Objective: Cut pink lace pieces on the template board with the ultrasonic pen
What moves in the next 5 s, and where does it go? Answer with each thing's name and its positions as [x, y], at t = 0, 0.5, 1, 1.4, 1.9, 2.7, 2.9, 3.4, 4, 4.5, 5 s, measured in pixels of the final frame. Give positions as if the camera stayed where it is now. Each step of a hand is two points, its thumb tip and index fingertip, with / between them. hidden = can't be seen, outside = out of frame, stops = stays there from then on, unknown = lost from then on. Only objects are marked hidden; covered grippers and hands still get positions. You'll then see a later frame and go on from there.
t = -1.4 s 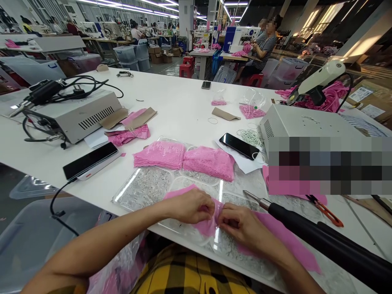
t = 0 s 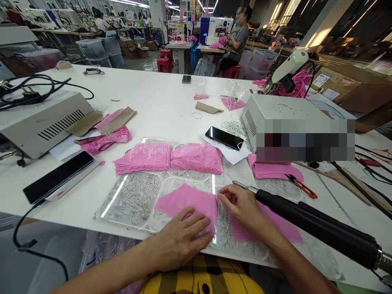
black ultrasonic pen: [313, 220] [313, 220] [313, 220] [313, 220] [313, 220] [313, 220] [313, 220] [313, 220] [318, 219] [334, 208] [312, 204]
left hand: [205, 241]/[214, 237] [204, 240]/[215, 236] [204, 241]/[215, 234] [183, 217]/[192, 198] [202, 226]/[208, 215] [203, 229]/[214, 216] [202, 228]/[213, 215] [203, 229]/[213, 214] [211, 226]/[221, 210] [212, 231]/[220, 211] [213, 231]/[221, 212]
right hand: [219, 195]/[220, 198] [215, 197]/[218, 201] [225, 196]/[221, 195] [225, 201]/[219, 203] [221, 197]/[218, 200] [223, 195]/[223, 200] [222, 197]/[222, 202] [227, 200]/[226, 203] [277, 210]/[289, 194] [311, 195]/[304, 187] [294, 201]/[284, 194]

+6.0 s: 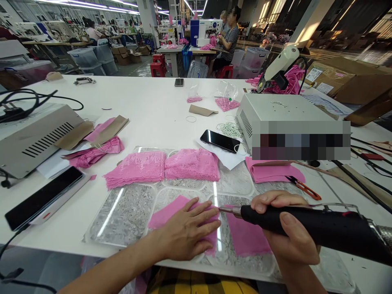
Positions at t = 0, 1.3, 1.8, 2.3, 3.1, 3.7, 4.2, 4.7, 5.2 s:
black ultrasonic pen: [309, 226] [306, 235] [297, 233] [297, 233] [296, 232] [295, 231] [299, 245] [295, 245] [298, 235]
left hand: [214, 247]/[221, 224] [212, 270]/[217, 245] [212, 271]/[215, 247] [211, 271]/[216, 248] [211, 271]/[215, 248] [212, 272]/[216, 249] [213, 275]/[217, 253] [212, 275]/[217, 255] [192, 245]/[200, 232]
right hand: [280, 212]/[275, 208] [290, 230]/[278, 216] [289, 232]/[278, 219] [286, 231]/[276, 218] [284, 229]/[274, 215] [280, 227]/[272, 217] [295, 247]/[281, 230] [287, 246]/[276, 234] [288, 229]/[278, 216]

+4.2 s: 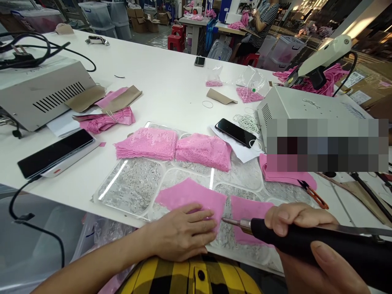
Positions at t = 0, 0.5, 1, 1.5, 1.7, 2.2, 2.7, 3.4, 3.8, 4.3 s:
black ultrasonic pen: [326, 244] [321, 243] [328, 234] [297, 212] [293, 211] [288, 207] [267, 200] [345, 214] [364, 228] outside
left hand: [212, 252]/[218, 235] [211, 252]/[217, 236] [196, 223]/[205, 213] [179, 203]/[190, 194] [179, 205]/[191, 195] [180, 207]/[191, 195] [180, 208]/[190, 194] [189, 212]/[198, 203] [235, 237]/[240, 222] [237, 222]/[243, 211]
right hand: [318, 245]/[303, 227] [307, 242]/[295, 229] [312, 227]/[302, 213] [277, 204]/[271, 194] [273, 203]/[268, 194] [267, 197]/[263, 190] [250, 189]/[247, 182] [320, 205]/[308, 193] [341, 219]/[330, 206] outside

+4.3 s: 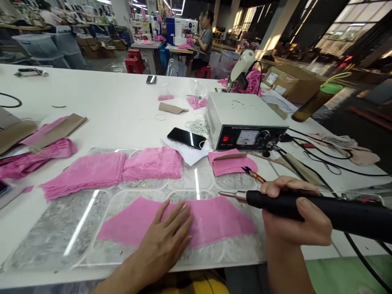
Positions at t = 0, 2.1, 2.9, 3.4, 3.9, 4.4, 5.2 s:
black ultrasonic pen: [315, 210] hidden [241, 202] [245, 202] [255, 219] [248, 216] [243, 215]
left hand: [189, 231]/[195, 218] [189, 235]/[193, 218] [192, 237]/[191, 219] [187, 238]/[191, 226] [186, 273]/[192, 256] [186, 271]/[193, 250] [188, 274]/[192, 253]

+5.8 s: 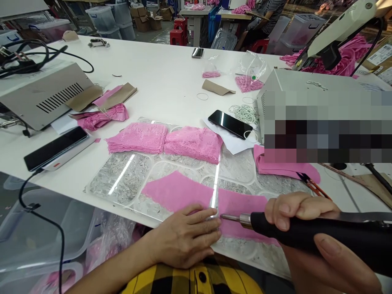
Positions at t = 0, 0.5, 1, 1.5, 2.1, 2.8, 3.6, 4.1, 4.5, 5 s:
black ultrasonic pen: [328, 235] [335, 235] [339, 227] [340, 221] [377, 228] [377, 227] outside outside outside outside
left hand: [216, 251]/[222, 235] [216, 248]/[223, 233] [222, 226]/[226, 206] [227, 228]/[227, 203] [222, 223]/[226, 203] [221, 219]/[227, 202] [216, 214]/[229, 203] [215, 213]/[228, 202] [214, 214]/[229, 203] [221, 214]/[235, 202]
right hand: [325, 240]/[304, 222] [328, 234]/[310, 217] [330, 224]/[323, 207] [330, 218]/[322, 202] [366, 222]/[355, 205] [355, 218]/[346, 205] outside outside outside outside

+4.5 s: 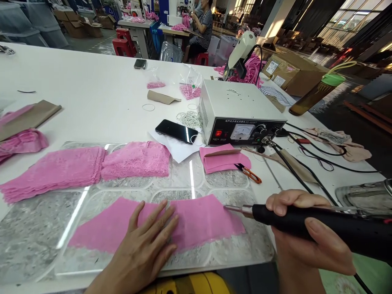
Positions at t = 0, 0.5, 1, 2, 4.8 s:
black ultrasonic pen: [323, 225] [322, 224] [317, 221] [337, 236] [292, 281]
pointed pink lace piece: [121, 226] [121, 226] [121, 226] [121, 226] [135, 232]
left hand: [168, 236]/[180, 219] [172, 236]/[183, 217] [170, 235]/[180, 219] [171, 236]/[181, 218] [98, 230]/[98, 230]
right hand: [312, 220]/[299, 206] [308, 220]/[297, 204] [298, 216]/[289, 203] [314, 227]/[305, 214] [184, 286]/[184, 271]

